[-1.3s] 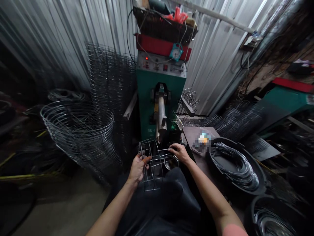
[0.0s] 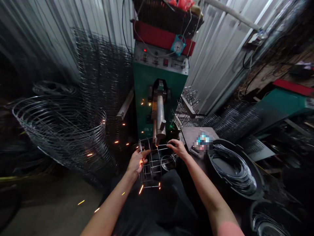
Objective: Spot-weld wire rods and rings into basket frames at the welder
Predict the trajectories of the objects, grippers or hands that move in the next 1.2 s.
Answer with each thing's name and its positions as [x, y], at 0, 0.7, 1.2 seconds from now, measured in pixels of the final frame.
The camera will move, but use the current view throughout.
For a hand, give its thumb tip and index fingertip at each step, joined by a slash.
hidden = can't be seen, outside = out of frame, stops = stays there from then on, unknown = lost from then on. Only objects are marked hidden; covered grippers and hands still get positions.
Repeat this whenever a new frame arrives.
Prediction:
right hand: [167, 145]/[167, 145] [166, 149]/[169, 151] [166, 144]/[168, 147]

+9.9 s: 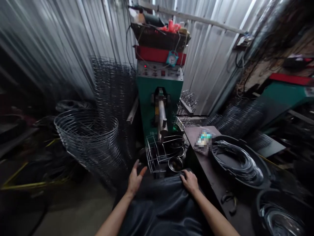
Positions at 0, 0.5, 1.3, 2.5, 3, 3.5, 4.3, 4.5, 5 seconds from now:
wire basket frame with hoop handle: [161, 153] [160, 153] [158, 153] [156, 162] [158, 156] [160, 172] [156, 202] [156, 207] [159, 209]
left hand: [144, 168]/[138, 160] [153, 143]/[151, 144] [152, 146]/[151, 148] [144, 162]/[144, 163] [130, 166]/[134, 164] [114, 165]/[113, 155] [148, 154]/[150, 148] stops
right hand: [182, 175]/[182, 172] [184, 175]/[184, 172] [185, 170]/[184, 168] [184, 157]/[188, 150] unknown

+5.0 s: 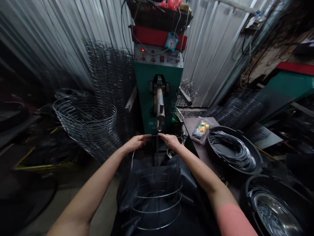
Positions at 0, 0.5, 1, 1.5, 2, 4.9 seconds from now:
wire basket frame with hoop handle: [156, 189] [158, 184] [159, 177] [161, 179] [160, 180] [138, 179]
left hand: [145, 141]/[150, 135] [150, 137]/[155, 134] [152, 133]/[156, 131] [153, 134]/[157, 132] [153, 133]/[157, 132] [139, 197]/[133, 191]
right hand: [162, 138]/[159, 134] [166, 137]/[161, 133] [166, 132]/[163, 131] [166, 133]/[163, 132] [165, 133]/[163, 132] [255, 189]/[257, 198]

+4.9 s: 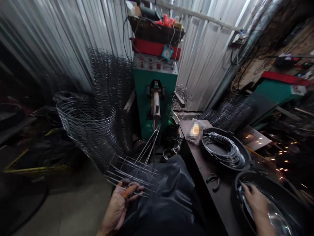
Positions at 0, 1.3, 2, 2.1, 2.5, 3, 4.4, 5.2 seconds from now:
wire basket frame with hoop handle: [134, 170] [143, 157] [142, 149] [142, 149] [142, 147] [142, 148] [151, 157] [146, 156]
short wire piece: hidden [160, 138] [157, 131] [157, 130] [158, 130] hidden hidden hidden
left hand: [136, 185]/[130, 181] [142, 165]/[138, 164] [141, 154]/[137, 154] [141, 152]/[137, 153] [141, 150]/[138, 151] [142, 151]/[139, 152] [147, 172]/[143, 163] [141, 160]/[137, 159]
right hand: [241, 180]/[244, 189] [160, 137]/[161, 142] [159, 131]/[159, 135] [159, 130]/[159, 134] [159, 130]/[159, 134] [158, 150]/[157, 152] [255, 202]/[255, 202] [261, 208]/[259, 211]

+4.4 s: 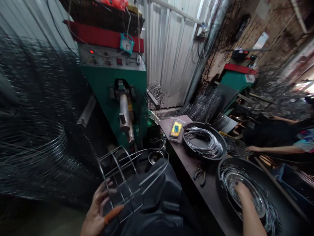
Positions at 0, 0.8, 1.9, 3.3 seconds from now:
wire basket frame with hoop handle: [125, 180] [118, 181] [116, 179] [112, 169]
short wire piece: hidden hidden [139, 150] [133, 142]
left hand: [120, 205]/[114, 193] [110, 190]/[106, 189] [107, 191]/[105, 187] [104, 179]/[100, 177]
right hand: [235, 184]/[234, 184] [240, 189]/[239, 192] [139, 150]/[141, 155] [133, 143]/[134, 146]

